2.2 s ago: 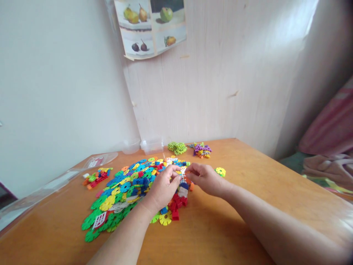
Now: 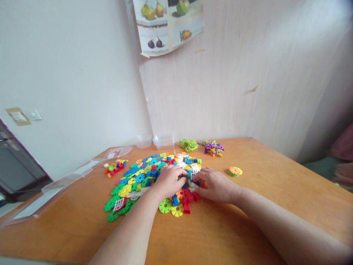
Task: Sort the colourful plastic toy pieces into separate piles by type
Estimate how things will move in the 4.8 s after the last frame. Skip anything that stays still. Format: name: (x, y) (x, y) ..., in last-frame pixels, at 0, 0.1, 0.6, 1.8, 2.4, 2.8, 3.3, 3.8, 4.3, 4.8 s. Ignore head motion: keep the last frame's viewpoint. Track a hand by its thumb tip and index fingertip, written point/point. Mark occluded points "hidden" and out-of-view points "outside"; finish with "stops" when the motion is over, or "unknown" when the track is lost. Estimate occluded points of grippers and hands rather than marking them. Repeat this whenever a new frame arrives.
white building brick: (192, 190) (192, 190) (192, 190) (192, 190) (192, 190) (192, 190) (195, 189) (117, 157) (102, 174) (104, 172)
left hand: (185, 178)/(189, 179) (186, 178)/(189, 180) (193, 184)/(190, 183) unknown
right hand: (196, 189)/(196, 186) (196, 189)/(198, 186) (194, 184)/(195, 183) (198, 176)/(196, 175) (198, 175)/(196, 174) (199, 173)/(198, 176) (198, 173)/(197, 175) (198, 176)/(197, 176) stops

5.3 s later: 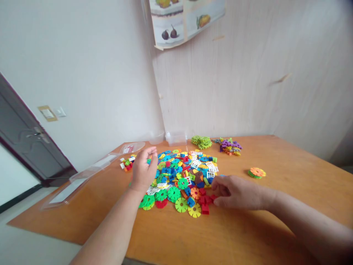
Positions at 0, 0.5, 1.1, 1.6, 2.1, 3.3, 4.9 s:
red building brick: (213, 199) (209, 185) (137, 156) (121, 170) hidden (116, 169) (116, 169)
red building brick: (208, 200) (208, 200) (208, 200) (208, 200) (208, 200) (199, 188) hidden
left hand: (156, 155)/(155, 149) (202, 190)/(201, 178) (146, 153)/(144, 151) (117, 163)/(116, 165) (123, 163)/(122, 163) (200, 194)/(202, 178) unknown
right hand: (220, 201)/(218, 195) (211, 191)/(211, 189) (211, 186)/(206, 178) (212, 186)/(207, 183) (213, 185)/(209, 185) (201, 194)/(197, 187) (211, 187)/(207, 188)

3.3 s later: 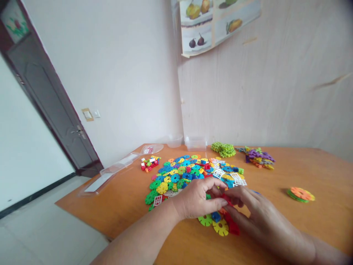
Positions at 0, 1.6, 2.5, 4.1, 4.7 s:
red building brick: (227, 200) hidden (146, 168) hidden hidden
red building brick: (229, 217) (229, 217) (227, 202) (146, 168) (147, 168)
right hand: (228, 207)/(224, 199) (240, 201)/(235, 202) (232, 204)/(226, 204) (243, 197)/(235, 192) (237, 207)/(232, 205)

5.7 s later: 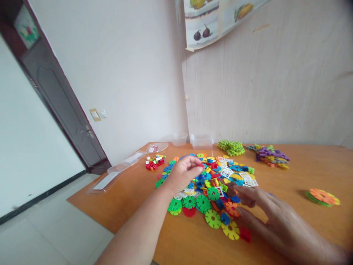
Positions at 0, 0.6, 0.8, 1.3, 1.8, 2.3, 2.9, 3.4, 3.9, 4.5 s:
red building brick: (201, 166) (148, 161) (148, 162) (151, 164) hidden hidden hidden hidden hidden hidden
red building brick: (245, 235) (245, 235) (245, 235) (245, 235) (246, 233) (235, 206) (156, 151) (148, 161) (150, 162) (153, 165)
left hand: (202, 169)/(200, 165) (148, 159)/(146, 159) (148, 161)/(146, 160) (147, 160)/(145, 157) (178, 153)/(177, 148) (243, 220)/(240, 200) (159, 151)/(157, 152) (151, 161)/(151, 161) (156, 152)/(155, 149) (220, 186)/(223, 188)
right hand: (242, 211)/(234, 192) (250, 206)/(241, 196) (249, 205)/(240, 196) (250, 206)/(242, 201) (249, 239)/(253, 234) (238, 211)/(234, 208) (245, 205)/(237, 191) (246, 204)/(238, 197) (246, 206)/(237, 199) (235, 219)/(225, 215)

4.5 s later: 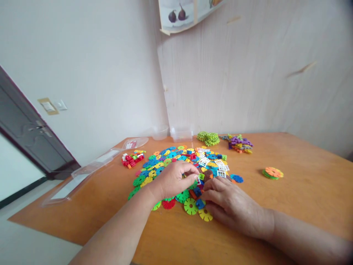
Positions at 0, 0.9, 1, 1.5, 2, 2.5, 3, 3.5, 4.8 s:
blue building brick: (200, 204) (200, 204) (200, 204) (200, 204) (200, 204) (199, 202) (166, 160) (123, 159) (124, 157)
left hand: (196, 176)/(200, 178) (170, 156)/(169, 154) (148, 149)/(147, 148) (124, 159)/(124, 160) (145, 146)/(146, 147) (203, 210)/(201, 196) (169, 159)/(168, 160) (122, 156)/(121, 158) (197, 192)/(201, 186)
right hand: (210, 204)/(201, 203) (215, 193)/(208, 186) (216, 192)/(208, 186) (218, 192)/(210, 186) (215, 196)/(206, 191) (214, 196)/(205, 192) (216, 195)/(207, 189) (217, 195)/(209, 189) (218, 190)/(210, 188)

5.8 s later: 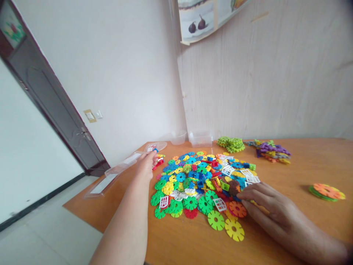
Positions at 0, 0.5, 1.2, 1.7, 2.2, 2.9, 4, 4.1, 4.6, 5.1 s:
blue building brick: (156, 151) (144, 163) (142, 166) stops
left hand: (157, 151)/(155, 153) (141, 158)/(140, 159) (171, 155)/(171, 153) (190, 178)/(193, 175) (155, 156)/(154, 154) (173, 156)/(171, 154) (150, 157)/(149, 157) (151, 159)/(150, 159) (151, 159)/(150, 161) (186, 174)/(187, 172)

